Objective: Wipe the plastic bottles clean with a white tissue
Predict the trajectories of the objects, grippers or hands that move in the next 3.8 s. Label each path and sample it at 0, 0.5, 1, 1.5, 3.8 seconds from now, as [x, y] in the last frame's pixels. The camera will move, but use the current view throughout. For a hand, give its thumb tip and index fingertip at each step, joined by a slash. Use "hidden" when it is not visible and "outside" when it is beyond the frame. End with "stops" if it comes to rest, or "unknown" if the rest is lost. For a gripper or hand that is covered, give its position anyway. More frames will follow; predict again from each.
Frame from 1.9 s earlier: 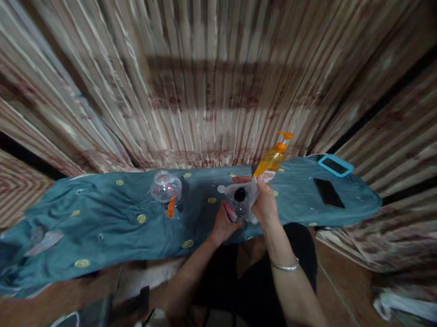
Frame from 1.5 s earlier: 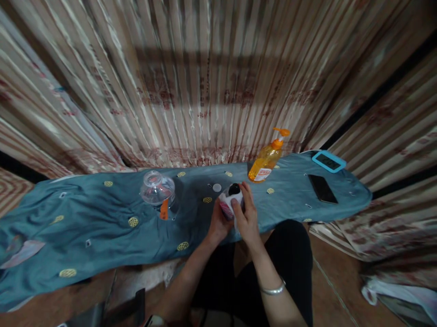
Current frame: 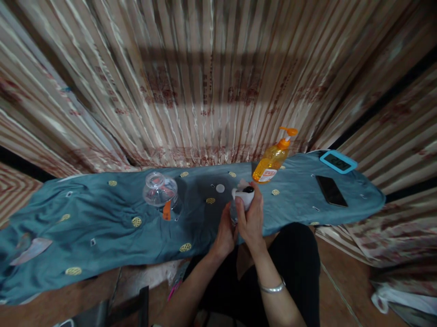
small clear bottle with black cap and pink label: [240, 203] [243, 209] [246, 209] [245, 210] [224, 210]
white tissue: [242, 196] [252, 206] [246, 220] hidden [236, 200]
right hand: [241, 200]/[252, 183] [247, 209]/[256, 192] [240, 218]/[252, 204] unknown

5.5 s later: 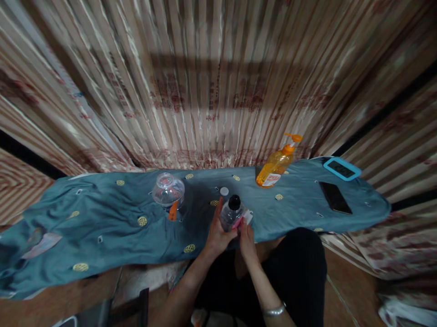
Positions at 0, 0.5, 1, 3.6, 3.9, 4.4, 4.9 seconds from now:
small clear bottle with black cap and pink label: [233, 214] [237, 213] [249, 203] [277, 181] stops
white tissue: [247, 217] [249, 222] [264, 223] hidden [261, 204] [254, 203] [237, 216]
left hand: [238, 229]/[224, 200] [237, 231]/[224, 205] [247, 223]/[241, 202] [267, 205]/[265, 186] [240, 228]/[243, 209] [192, 241]/[191, 225] [181, 220]/[151, 203]
right hand: [242, 217]/[235, 214] [228, 223]/[237, 203] [248, 219]/[248, 209] unknown

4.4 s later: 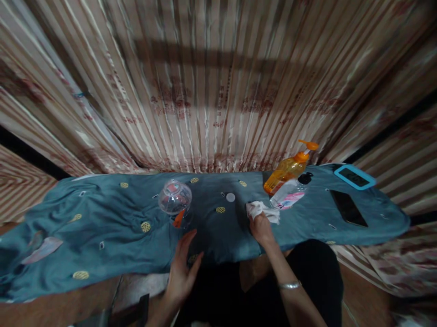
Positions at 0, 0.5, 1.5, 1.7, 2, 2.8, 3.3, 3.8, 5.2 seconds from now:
white tissue: [263, 212] [245, 228] stops
large clear bottle with orange label: [176, 203] [175, 207] [208, 209] [209, 211] stops
white bottle cap: [230, 197] [230, 197] [218, 197] [220, 198] [224, 198] [226, 198] [225, 199] [226, 199] [228, 202]
left hand: [198, 251]/[196, 234] [186, 227]/[155, 208] [205, 224]/[196, 206] stops
right hand: [251, 214]/[244, 210] [229, 212]/[236, 196] [222, 203]/[207, 200] [222, 206]/[213, 201] [219, 203]/[217, 190] [225, 206]/[216, 190] [229, 205]/[217, 197] [220, 203]/[227, 197] [222, 206]/[221, 191]

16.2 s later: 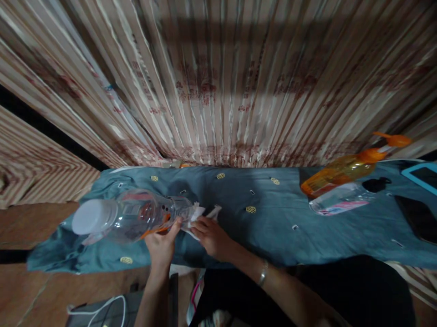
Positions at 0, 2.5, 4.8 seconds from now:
white tissue: [200, 217] [176, 219] [214, 211]
large clear bottle with orange label: [135, 216] [110, 233] [188, 174]
white bottle cap: [89, 217] [44, 242] [179, 153]
right hand: [197, 236]/[188, 231] [175, 232]/[169, 228] [191, 223]/[189, 214]

